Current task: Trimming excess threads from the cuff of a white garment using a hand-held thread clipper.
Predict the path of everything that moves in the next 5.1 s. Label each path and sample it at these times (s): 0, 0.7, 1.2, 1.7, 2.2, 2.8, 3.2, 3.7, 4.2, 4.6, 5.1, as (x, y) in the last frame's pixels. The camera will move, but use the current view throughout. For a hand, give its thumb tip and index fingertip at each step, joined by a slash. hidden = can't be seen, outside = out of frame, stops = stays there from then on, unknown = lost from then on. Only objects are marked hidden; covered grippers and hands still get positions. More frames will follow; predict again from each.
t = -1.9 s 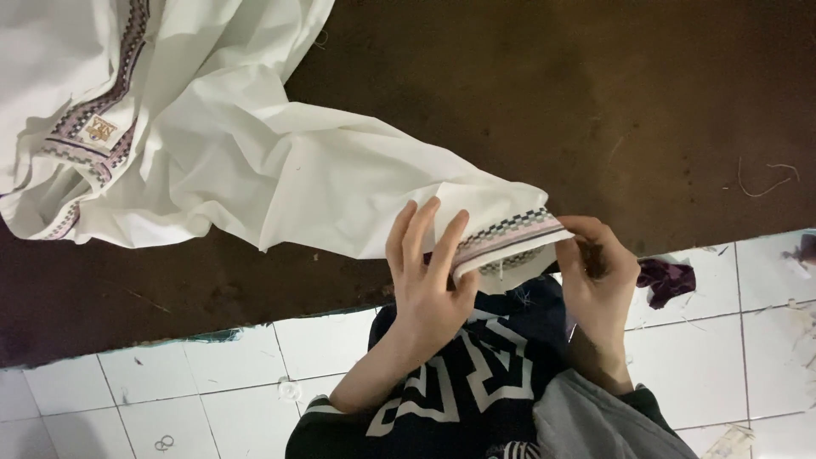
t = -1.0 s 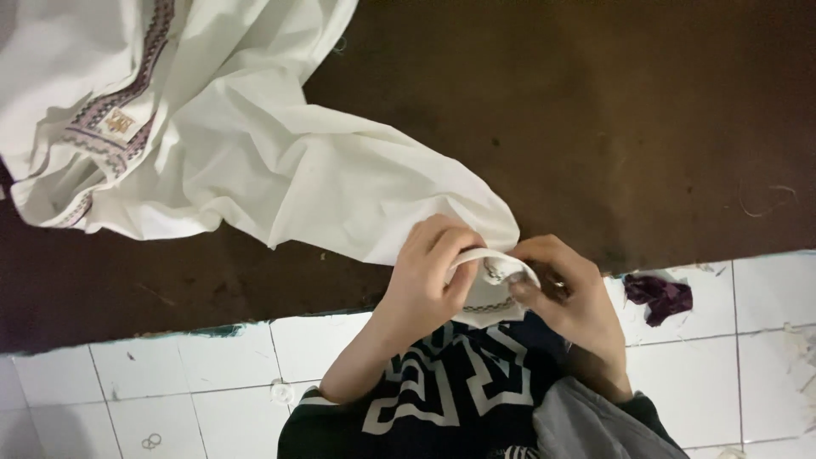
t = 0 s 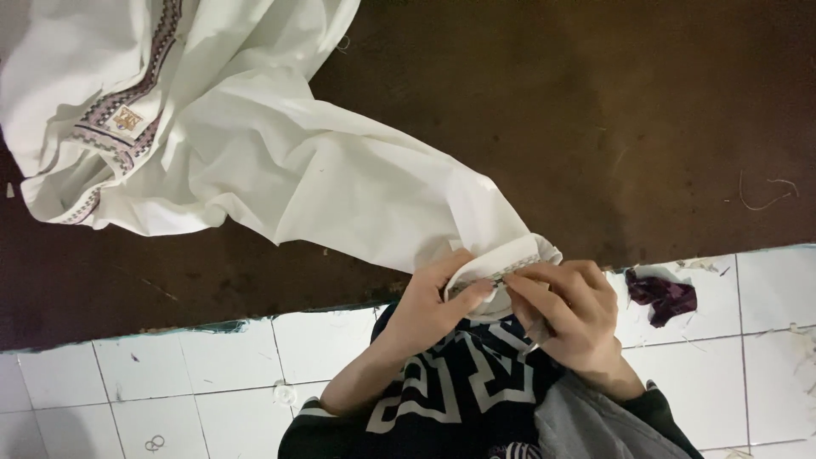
dark thread clipper: (541, 331) (728, 281) (550, 297) (541, 344) (549, 306) (612, 300) (554, 344) (541, 303) (591, 318) (548, 295) (562, 250)
left hand: (487, 282)/(497, 276) (436, 274)/(455, 252) (464, 311)/(486, 283) (495, 296)/(499, 291) (491, 288)/(504, 283) (484, 302)/(495, 277) (481, 298)/(495, 274) (489, 296)/(498, 281) (448, 288)/(470, 268) (462, 291)/(475, 281) (486, 320)/(499, 318)
right hand: (519, 289)/(508, 279) (689, 241)/(698, 240) (510, 297)/(508, 258) (516, 297)/(499, 295) (522, 279)/(516, 281) (570, 266)/(569, 275) (525, 292)/(518, 289) (522, 271)/(520, 268) (552, 307)/(560, 306) (510, 294)/(515, 258) (521, 250)/(503, 259)

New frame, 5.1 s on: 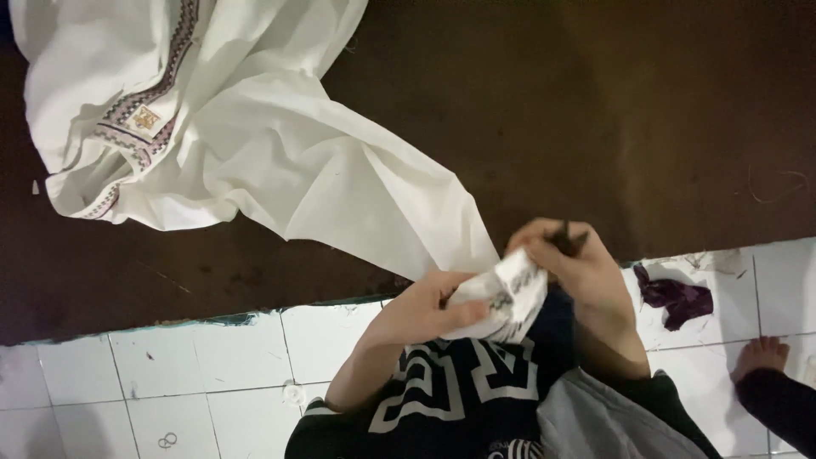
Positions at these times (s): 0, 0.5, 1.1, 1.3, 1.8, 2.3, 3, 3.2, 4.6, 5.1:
dark thread clipper: (567, 240) (551, 301) (542, 287) (527, 296) (536, 318) (527, 273) (515, 275) (516, 274) (524, 265) (516, 266)
left hand: (491, 309)/(504, 307) (490, 278)/(499, 251) (488, 269)/(511, 260) (487, 245)/(474, 297) (454, 226)/(451, 272) (464, 254)/(484, 248) (463, 254)/(473, 236) (465, 254)/(472, 230) (466, 223)/(471, 254) (468, 223)/(482, 247)
right hand: (527, 241)/(509, 250) (527, 281)/(510, 274) (502, 278)/(513, 274) (500, 273)/(504, 274) (498, 301)/(494, 300) (490, 264)/(492, 248) (481, 274)/(483, 261) (482, 278)/(487, 266) (488, 259)/(492, 247) (491, 255)/(492, 249)

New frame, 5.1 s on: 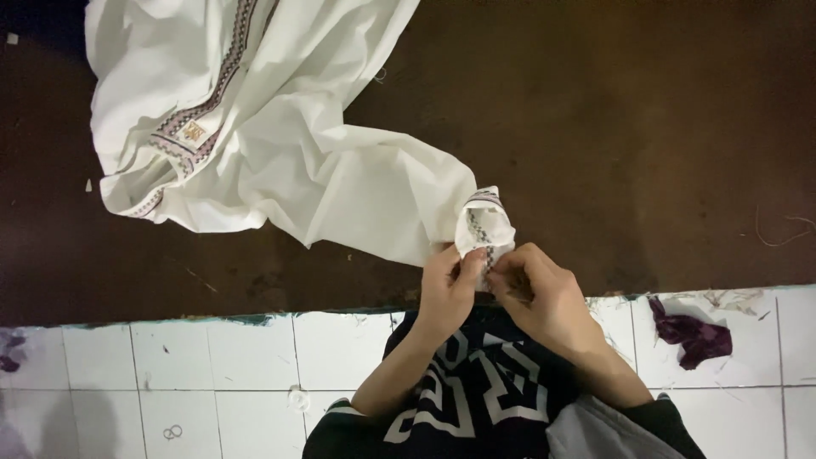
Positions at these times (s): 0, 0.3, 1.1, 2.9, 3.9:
white shirt with patterned trim: (293, 134) (289, 138) (294, 103) outside (473, 16)
dark thread clipper: (520, 288) (515, 329) (692, 319) hidden (589, 167)
left hand: (477, 245)/(489, 268) (444, 225)/(448, 249) (357, 189)/(348, 180) (597, 261)/(606, 238) (392, 135)/(387, 95)
right hand: (497, 276)/(498, 271) (498, 320)/(495, 318) (690, 334)/(711, 339) (658, 93)/(690, 13) (597, 156)/(592, 115)

